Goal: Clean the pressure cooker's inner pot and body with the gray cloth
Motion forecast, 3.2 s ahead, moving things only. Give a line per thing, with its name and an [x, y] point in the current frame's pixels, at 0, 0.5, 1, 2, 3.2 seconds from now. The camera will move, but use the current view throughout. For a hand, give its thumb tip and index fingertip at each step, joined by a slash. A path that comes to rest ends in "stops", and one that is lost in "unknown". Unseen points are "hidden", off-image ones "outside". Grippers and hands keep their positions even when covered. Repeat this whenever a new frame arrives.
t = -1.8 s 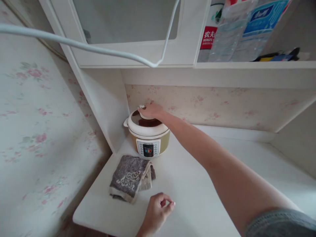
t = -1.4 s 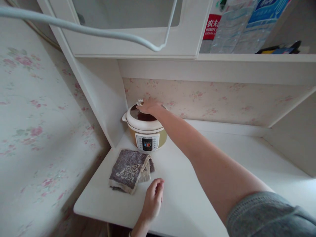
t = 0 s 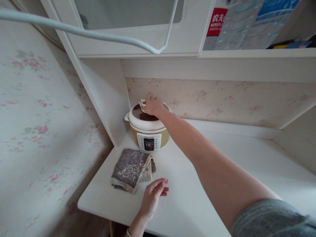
left hand: [164, 181]/[167, 180] [165, 183]/[169, 188] [173, 196]/[171, 196] [169, 189]/[172, 191] [134, 118]/[134, 116]
right hand: [141, 106]/[146, 101] [141, 106]/[146, 101] [140, 106]/[145, 101] [141, 109]/[143, 103] [176, 115]/[176, 119]

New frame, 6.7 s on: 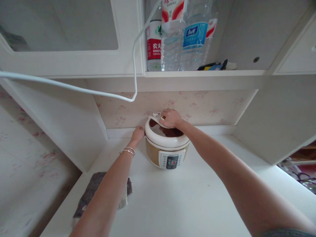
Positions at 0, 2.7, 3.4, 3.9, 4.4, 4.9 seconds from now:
pressure cooker lid: [167, 128] [216, 149] [216, 154] stops
gold inner pot with black lining: hidden [167, 130] [168, 130] [168, 130] [164, 116] [118, 130]
left hand: [143, 126]/[144, 130] [142, 127]/[143, 129] [151, 128]/[147, 128] [150, 128]/[148, 132] [140, 112]/[141, 117] [97, 147]/[99, 143]
right hand: [160, 119]/[162, 118] [227, 165]/[227, 162] [197, 133]/[195, 136] [185, 129]/[188, 132] [184, 105]/[187, 110] [136, 104]/[143, 115]

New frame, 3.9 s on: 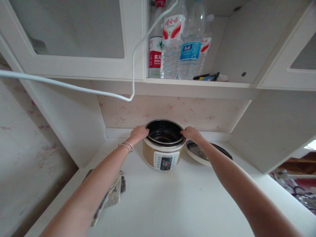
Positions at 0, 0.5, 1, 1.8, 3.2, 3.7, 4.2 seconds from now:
gold inner pot with black lining: [164, 133] [161, 119] [117, 128] [97, 155] [112, 169] [117, 172] [122, 175]
gray patterned cloth: [110, 194] [110, 194] [110, 194] [96, 198] outside [146, 174] [108, 173]
left hand: [148, 130]/[145, 133] [139, 113]/[139, 118] [97, 142]/[99, 139] [77, 170]/[76, 167] [93, 179]/[90, 174] unknown
right hand: [180, 132]/[183, 135] [180, 110]/[182, 115] [135, 106]/[141, 116] [91, 220]/[91, 202] outside [153, 173]/[154, 158] [113, 172]/[108, 166]

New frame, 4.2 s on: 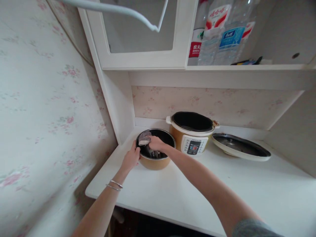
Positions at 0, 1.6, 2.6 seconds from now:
gray patterned cloth: [149, 144] hidden [169, 142]

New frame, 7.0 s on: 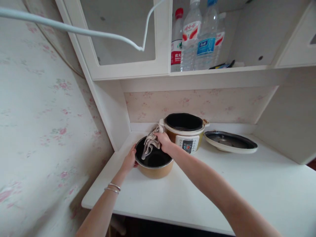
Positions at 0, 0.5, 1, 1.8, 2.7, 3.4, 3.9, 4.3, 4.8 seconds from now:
gold inner pot with black lining: [154, 157] [149, 151] [144, 151] [147, 148] stops
gray patterned cloth: [153, 140] [188, 135] [165, 159] [164, 160] [168, 158] [166, 159] [169, 158] [166, 159] [165, 160]
left hand: [135, 149]/[136, 145] [133, 153]/[135, 147] [142, 158]/[144, 156] [150, 154]/[154, 150] [160, 151]/[162, 148] [136, 154]/[136, 156] [161, 153]/[160, 153] [140, 147]/[146, 146] [141, 155]/[140, 158]
right hand: [153, 132]/[152, 132] [190, 131]/[192, 126] [166, 160]/[167, 152] [163, 167]/[166, 157] [163, 170]/[165, 155] [164, 170]/[166, 155] [165, 173]/[164, 156] [164, 170]/[166, 155] [164, 174]/[163, 156]

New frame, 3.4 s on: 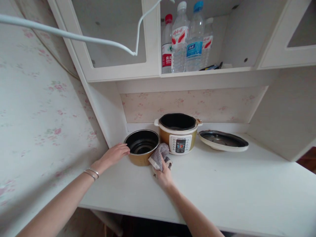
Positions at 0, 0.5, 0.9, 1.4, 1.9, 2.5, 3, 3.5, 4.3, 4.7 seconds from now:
left hand: [130, 153]/[131, 155] [154, 152]/[154, 152] [134, 146]/[140, 146] [135, 154]/[134, 157] [148, 149]/[152, 147] [130, 154]/[131, 157] [142, 152]/[146, 149] [136, 155]/[139, 155] [127, 157]/[131, 156] [150, 153]/[151, 151]

